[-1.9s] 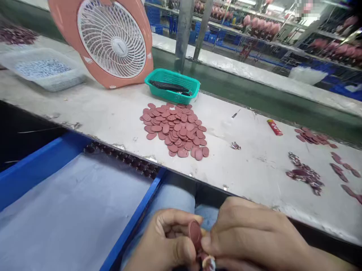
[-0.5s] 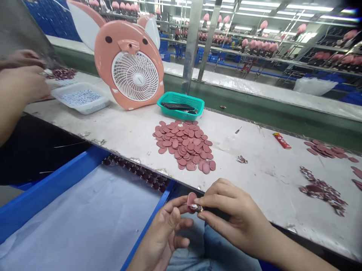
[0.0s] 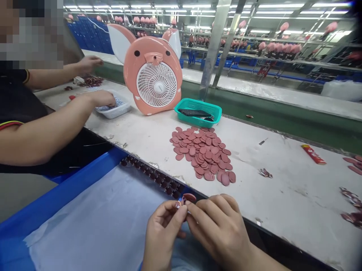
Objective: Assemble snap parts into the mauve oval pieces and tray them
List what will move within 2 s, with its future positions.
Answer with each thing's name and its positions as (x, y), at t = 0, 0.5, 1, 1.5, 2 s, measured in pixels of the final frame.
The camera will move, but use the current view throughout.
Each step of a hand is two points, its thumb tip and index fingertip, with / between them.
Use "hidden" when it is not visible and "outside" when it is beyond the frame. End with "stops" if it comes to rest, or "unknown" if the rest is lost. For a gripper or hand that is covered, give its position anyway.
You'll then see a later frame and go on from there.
mauve oval piece: (189, 198) (122, 167) (122, 168) hidden hidden
small maroon and white snap part: (181, 203) (121, 163) (121, 165) hidden hidden
translucent needle-tip glue bottle: (253, 151) (253, 151) (253, 151) (253, 151) (264, 175)
left hand: (186, 207)/(181, 209) (123, 166)/(120, 165) (126, 168)/(122, 167) unknown
right hand: (192, 211)/(187, 207) (227, 197)/(221, 195) (234, 192)/(228, 190) (248, 164)/(268, 152) (254, 176)/(247, 172)

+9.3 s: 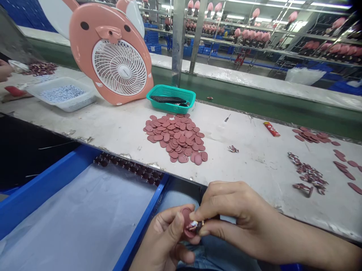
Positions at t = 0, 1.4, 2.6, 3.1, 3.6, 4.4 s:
mauve oval piece: (188, 224) (183, 241) (146, 196) (96, 178) (100, 170) hidden
small maroon and white snap part: (195, 225) (193, 260) (139, 209) (91, 182) (98, 167) hidden
left hand: (186, 214)/(193, 211) (184, 240)/(194, 231) (147, 209)/(143, 214) (102, 174)/(101, 173) (107, 169)/(103, 167) (154, 140)/(157, 140)
right hand: (200, 231)/(191, 232) (208, 269)/(186, 240) (153, 211)/(144, 205) (163, 208)/(152, 204) (185, 192)/(178, 187) (214, 131)/(216, 130)

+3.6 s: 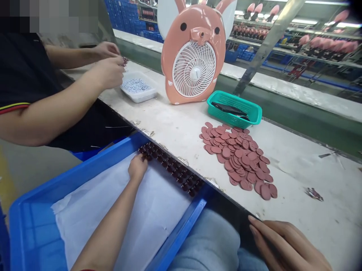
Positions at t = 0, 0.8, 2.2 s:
translucent needle-tip glue bottle: (306, 163) (296, 158) outside
left hand: (148, 158)/(145, 155) (218, 150)/(219, 150) (259, 259)/(245, 241)
right hand: (258, 230)/(252, 220) (289, 159)/(289, 157) outside/(313, 260)

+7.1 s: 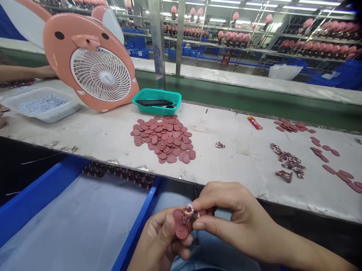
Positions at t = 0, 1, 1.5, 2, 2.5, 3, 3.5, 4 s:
mauve oval piece: hidden (177, 228) (175, 243) (171, 243) (169, 236) (168, 228) (163, 208) (140, 193)
small maroon and white snap part: (191, 214) (184, 229) (186, 262) (182, 264) (179, 247) (174, 236) (168, 212) (132, 203)
right hand: (192, 225)/(184, 217) (187, 234)/(178, 233) (195, 262)/(168, 260) (190, 262)/(162, 257) (191, 260)/(169, 240) (181, 239)/(164, 236) (174, 216)/(165, 214) (142, 210)/(134, 203)

